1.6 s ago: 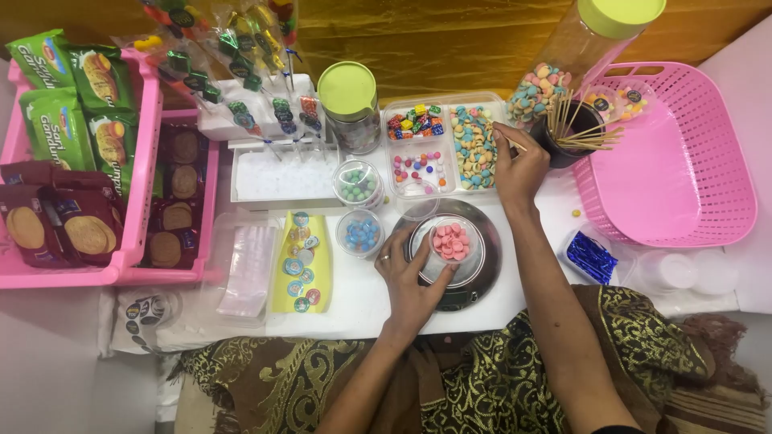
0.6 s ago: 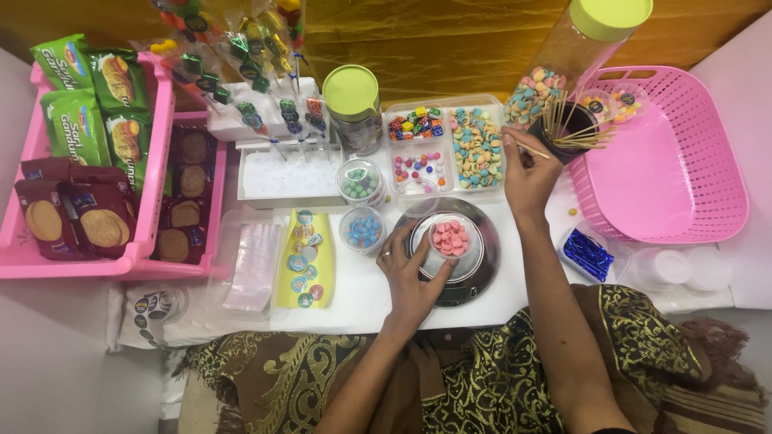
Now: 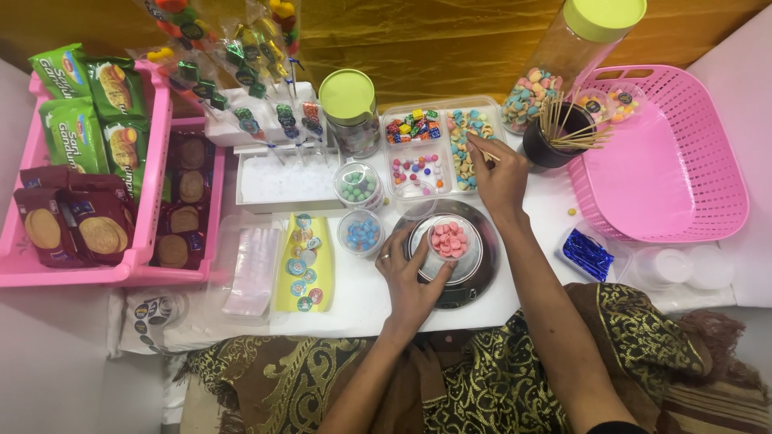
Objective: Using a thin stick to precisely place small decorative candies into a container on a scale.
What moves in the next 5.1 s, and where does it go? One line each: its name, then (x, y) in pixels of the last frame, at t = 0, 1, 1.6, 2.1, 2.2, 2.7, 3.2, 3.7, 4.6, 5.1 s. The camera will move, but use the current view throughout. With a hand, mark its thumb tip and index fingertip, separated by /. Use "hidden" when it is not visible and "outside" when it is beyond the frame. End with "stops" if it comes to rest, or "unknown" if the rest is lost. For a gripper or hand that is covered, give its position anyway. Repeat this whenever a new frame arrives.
pair of thin wooden sticks: (485, 153) (496, 147) (501, 149) (505, 149) (506, 149) (512, 146) (514, 144) (515, 143) (520, 142) (534, 147)
right hand: (470, 146)/(466, 134) (479, 141)/(472, 136) (482, 144)/(474, 140) (485, 148)/(477, 144) (487, 147)/(478, 143) (495, 147)/(486, 143) (496, 143)/(488, 138) (498, 143)/(489, 138) (502, 141)/(495, 136) (517, 150)/(509, 148)

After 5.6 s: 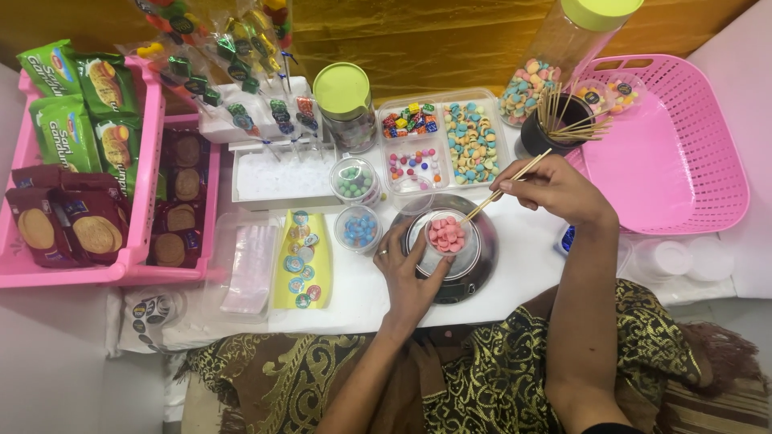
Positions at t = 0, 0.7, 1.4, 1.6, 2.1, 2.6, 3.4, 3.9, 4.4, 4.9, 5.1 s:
pair of thin wooden sticks: (507, 184) (522, 143) (515, 138) (520, 138) (508, 139) (504, 138) (509, 137) (507, 139) (507, 138) (538, 145) (518, 190)
right hand: (507, 187)/(498, 189) (504, 147)/(502, 140) (500, 138)/(495, 134) (504, 135)/(499, 132) (496, 138)/(491, 131) (493, 140)/(489, 133) (499, 138)/(493, 130) (495, 139)/(489, 131) (497, 136)/(491, 131) (517, 146)/(511, 140) (518, 195)/(508, 190)

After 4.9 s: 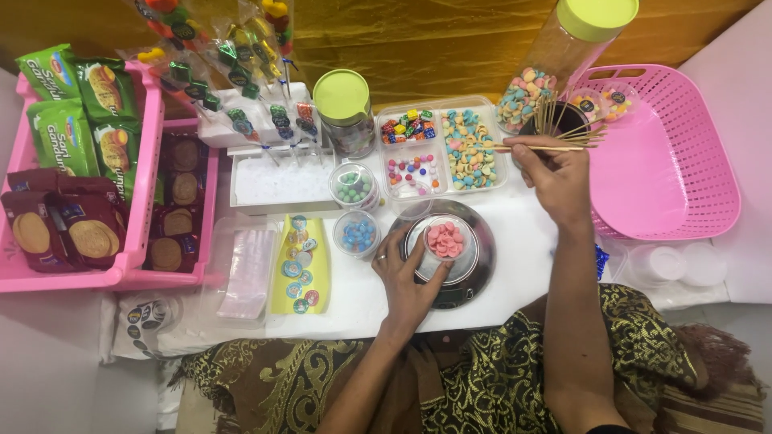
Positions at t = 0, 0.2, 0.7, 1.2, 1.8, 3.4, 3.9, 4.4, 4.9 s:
pair of thin wooden sticks: (534, 148) (515, 192) (495, 189) (498, 183) (527, 151) (514, 158) (514, 158) (524, 156) (501, 184)
right hand: (514, 149)/(508, 143) (515, 197)/(505, 192) (501, 192)/(489, 188) (502, 184)/(491, 179) (508, 159)/(503, 154) (498, 163)/(490, 156) (497, 164)/(490, 157) (516, 162)/(508, 157) (503, 184)/(494, 187)

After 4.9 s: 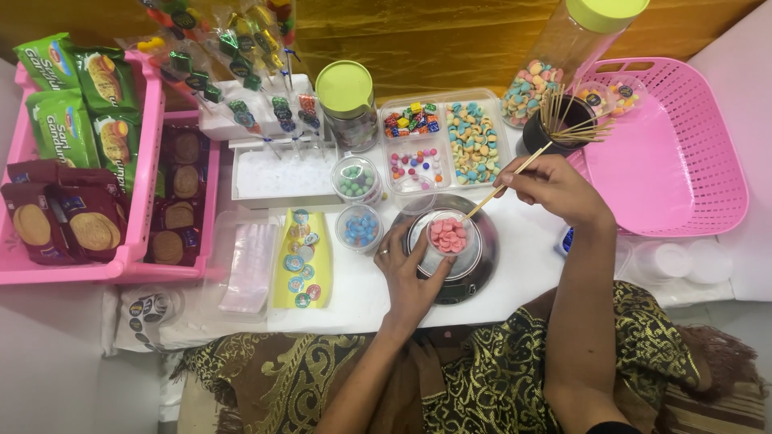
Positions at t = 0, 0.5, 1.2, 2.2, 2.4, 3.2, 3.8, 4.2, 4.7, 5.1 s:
pair of thin wooden sticks: (508, 181) (516, 173) (535, 141) (527, 151) (534, 149) (526, 149) (531, 154) (524, 157) (532, 151) (541, 132)
right hand: (510, 180)/(500, 184) (516, 166)/(507, 172) (516, 153)/(512, 147) (520, 166)/(513, 159) (521, 163)/(515, 157) (512, 163)/(506, 157) (518, 167)/(510, 160) (512, 167)/(504, 161) (516, 163)/(508, 156) (538, 132)/(531, 124)

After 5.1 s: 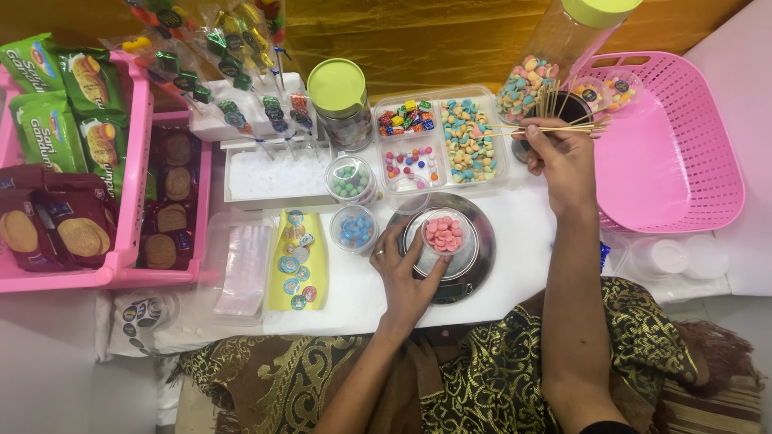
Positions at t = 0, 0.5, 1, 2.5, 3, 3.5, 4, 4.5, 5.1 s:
pair of thin wooden sticks: (534, 130) (531, 140) (521, 142) (525, 136) (523, 136) (515, 145) (534, 136) (490, 181) (494, 175)
right hand: (532, 130)/(524, 123) (511, 143)/(510, 133) (502, 149)/(499, 141) (507, 139)/(500, 134) (503, 140)/(500, 131) (502, 151)/(496, 143) (521, 140)/(515, 132) (489, 190)/(480, 183) (493, 179)/(486, 174)

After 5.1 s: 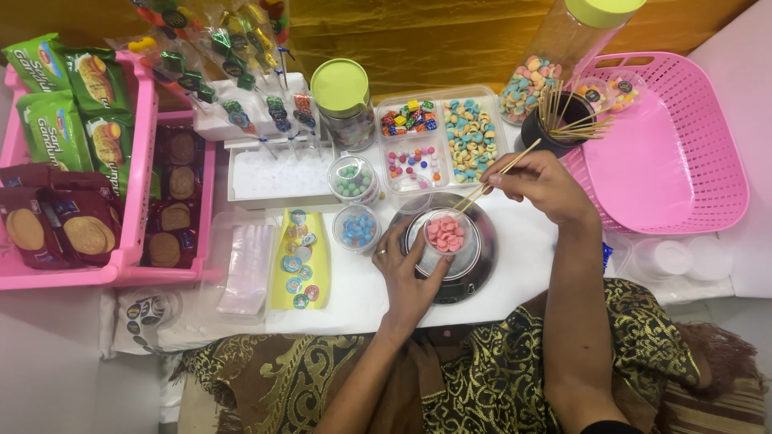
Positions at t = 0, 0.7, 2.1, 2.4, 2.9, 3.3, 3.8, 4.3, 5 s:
pair of thin wooden sticks: (497, 176) (514, 140) (484, 136) (479, 137) (477, 137) (477, 137) (509, 123) (514, 125) (496, 181)
right hand: (496, 180)/(488, 174) (492, 140)/(487, 129) (469, 131)/(461, 121) (465, 132)/(458, 122) (463, 132)/(455, 121) (463, 134)/(455, 124) (489, 122)/(486, 109) (507, 128)/(503, 114) (494, 186)/(488, 187)

